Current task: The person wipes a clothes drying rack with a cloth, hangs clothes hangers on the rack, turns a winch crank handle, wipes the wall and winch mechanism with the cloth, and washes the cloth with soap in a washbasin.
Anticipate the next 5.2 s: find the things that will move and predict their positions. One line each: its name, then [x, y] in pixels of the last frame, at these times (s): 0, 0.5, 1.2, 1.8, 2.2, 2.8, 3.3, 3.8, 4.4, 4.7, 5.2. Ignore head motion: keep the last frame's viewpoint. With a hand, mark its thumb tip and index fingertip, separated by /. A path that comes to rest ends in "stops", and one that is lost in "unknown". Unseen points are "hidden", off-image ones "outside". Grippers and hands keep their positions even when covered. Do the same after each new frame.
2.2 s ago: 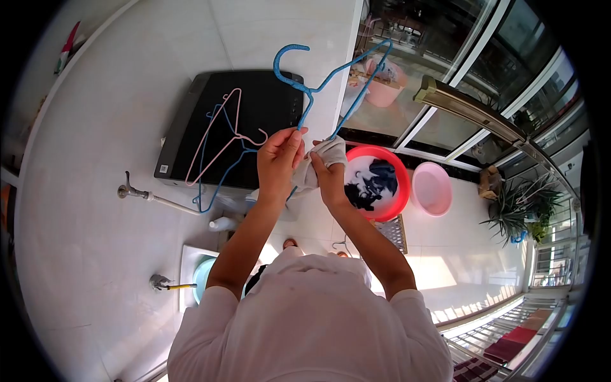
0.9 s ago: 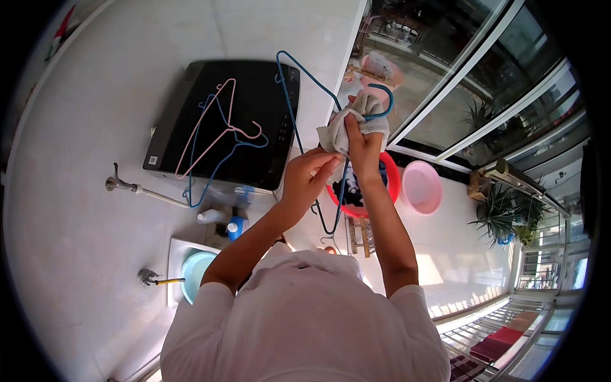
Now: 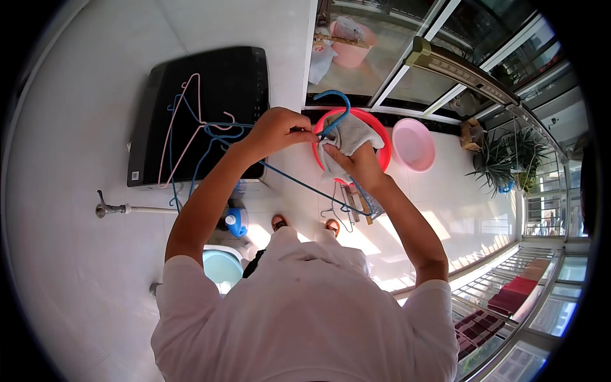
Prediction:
light grey cloth: [348, 143] [397, 183] [351, 123] [305, 121] [345, 62] [294, 153] [378, 175] [431, 226] [508, 264] [521, 248] [528, 251]
blue clothes hanger: [291, 158] [248, 98] [280, 111] [293, 103] [299, 132] [273, 85] [345, 108] [461, 193] [499, 230] [509, 233] [531, 229]
left hand: [309, 138]/[304, 133] [228, 95]/[224, 103] [249, 105]/[255, 111] [262, 131]/[273, 123] [277, 161]/[284, 152] [239, 89]/[257, 87] [328, 106]/[341, 105] [462, 184]/[463, 185] [499, 230]/[498, 230] [512, 230]/[514, 231] [533, 218]/[531, 221]
right hand: [327, 151]/[330, 131] [426, 166]/[404, 146] [366, 142]/[357, 128] [314, 120]/[305, 118] [332, 74]/[334, 64] [314, 161]/[305, 137] [370, 191]/[368, 183] [429, 230]/[424, 227] [503, 259]/[505, 257] [518, 239]/[523, 233] [532, 254]/[532, 251]

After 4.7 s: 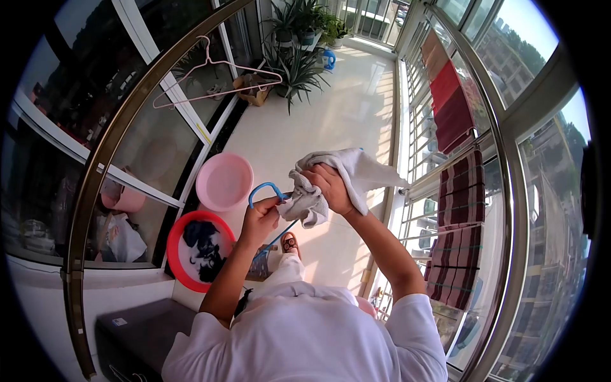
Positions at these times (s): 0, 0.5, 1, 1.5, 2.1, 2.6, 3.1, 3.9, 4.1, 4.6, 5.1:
light grey cloth: [334, 180] [382, 108] [400, 58] [395, 35] [361, 3] outside [339, 10] [356, 44] [352, 43] [354, 37] [352, 34]
blue clothes hanger: [282, 218] [343, 76] [390, 19] outside outside outside outside hidden hidden hidden outside
pink clothes hanger: [216, 82] [216, 82] [216, 82] [216, 82] [216, 82] [216, 82] [216, 82] [235, 55] [240, 46] [256, 49] [314, 17]
left hand: [281, 206]/[289, 198] [313, 101]/[321, 104] [362, 45]/[366, 47] [363, 22]/[364, 25] outside outside outside [240, 39]/[237, 42] [245, 33]/[241, 37] [254, 36]/[248, 39] [312, 17]/[311, 18]
right hand: [313, 185]/[304, 174] [391, 99]/[388, 96] [402, 54]/[399, 53] [394, 35]/[390, 30] [362, 0]/outside outside [339, 5]/[339, 3] [362, 27]/[362, 27] [359, 26]/[360, 27] [349, 25]/[349, 26] [351, 27]/[351, 30]

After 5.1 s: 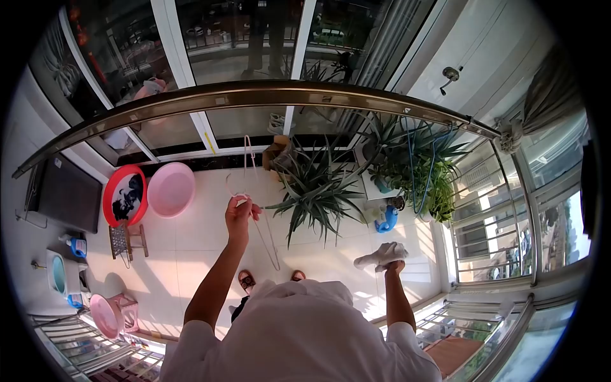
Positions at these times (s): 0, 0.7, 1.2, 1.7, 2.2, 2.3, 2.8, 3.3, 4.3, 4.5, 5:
light grey cloth: [382, 256] [380, 282] [376, 268] [230, 254] [108, 291] [103, 287] [81, 287] [79, 282] [95, 279] [93, 279] [46, 266]
pink clothes hanger: [256, 202] [366, 132] [362, 139] [349, 190] hidden hidden hidden hidden hidden hidden hidden
dark blue clothes hanger: hidden hidden hidden hidden [121, 252] [121, 252] [121, 252] [121, 252] [119, 251] [103, 254] [56, 256]
left hand: [249, 200]/[249, 198] [368, 103]/[368, 104] [373, 111]/[363, 108] [173, 254]/[169, 250] [109, 298]/[107, 291] [107, 299]/[107, 293] [77, 286]/[78, 286] [81, 289]/[84, 286] [93, 284]/[97, 282] [91, 284]/[95, 283] [46, 268]/[47, 267]
right hand: [394, 248]/[393, 249] [395, 275]/[392, 271] [390, 264]/[383, 256] [235, 239]/[222, 239] [98, 284]/[107, 287] [99, 285]/[107, 285] [85, 288]/[84, 286] [74, 274]/[77, 277] [124, 267]/[126, 266] [107, 265]/[108, 266] [54, 249]/[55, 250]

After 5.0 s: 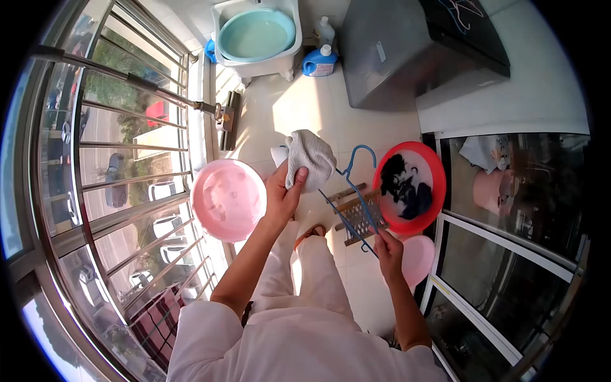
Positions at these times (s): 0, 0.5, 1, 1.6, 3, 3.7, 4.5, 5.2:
light grey cloth: [307, 159] [405, 234] [304, 164] [478, 302] [431, 375] [393, 288] outside [459, 372]
dark blue clothes hanger: [351, 203] [416, 293] [483, 287] [510, 293] [444, 366] [423, 356] outside [431, 376]
left hand: [303, 173]/[305, 166] [395, 256]/[407, 241] [259, 122]/[285, 110] [502, 305]/[497, 276] [446, 381]/[453, 362] [396, 292]/[404, 278] outside outside/[464, 368]
right hand: [376, 236]/[371, 228] [440, 346]/[434, 340] [441, 379]/[435, 373] [425, 375]/[425, 366] [463, 377]/[479, 375] outside/[431, 378] outside outside

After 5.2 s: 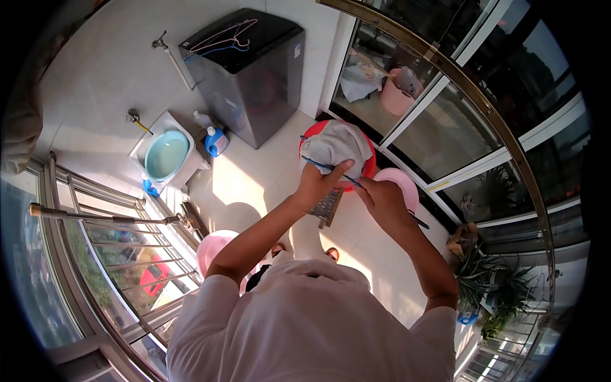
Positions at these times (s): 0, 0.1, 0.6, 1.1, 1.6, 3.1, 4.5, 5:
light grey cloth: [336, 151] [336, 149] [410, 198] [458, 279] [496, 337] [534, 283] [530, 291] [504, 297]
dark blue clothes hanger: [353, 181] [341, 180] [396, 220] [467, 276] [495, 307] [536, 320] [536, 312] hidden
left hand: [350, 164]/[345, 148] [351, 160]/[345, 145] [403, 216]/[403, 201] [460, 272]/[457, 265] [491, 337]/[498, 336] [545, 277]/[540, 267] [538, 286]/[534, 280] [506, 302]/[501, 294]
right hand: [356, 189]/[361, 188] [351, 196]/[354, 196] [400, 238]/[389, 245] [455, 304]/[447, 307] [471, 343]/[469, 341] [532, 329]/[530, 329] [497, 323]/[497, 323] [503, 303]/[508, 294]

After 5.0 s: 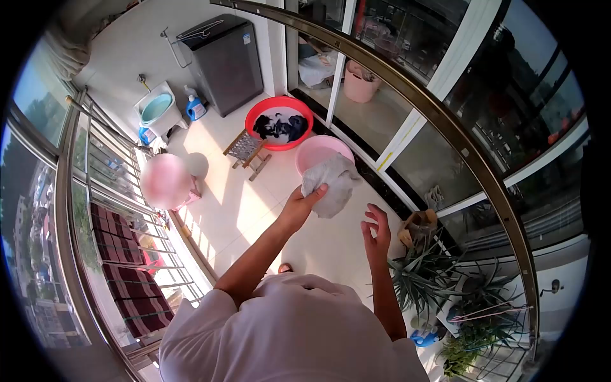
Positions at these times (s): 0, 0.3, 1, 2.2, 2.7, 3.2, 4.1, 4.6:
light grey cloth: [329, 183] [237, 168] [178, 83] [196, 41] [196, 30] [188, 16] [204, 8] [208, 25]
pink clothes hanger: [201, 31] [201, 31] [201, 31] [201, 31] [203, 25] [201, 16] [188, 32] [194, 25]
left hand: [323, 185]/[327, 181] [214, 160]/[229, 152] [173, 90]/[169, 86] [180, 35]/[180, 31] [189, 28]/[189, 29] [179, 26]/[182, 24] [178, 28]/[180, 28] [179, 21]/[182, 21]
right hand: [362, 224]/[370, 208] [271, 172]/[261, 173] [182, 75]/[185, 73] [197, 38]/[200, 39] [198, 26]/[201, 28] [190, 13]/[193, 13] [204, 6]/[209, 5] [207, 26]/[212, 20]

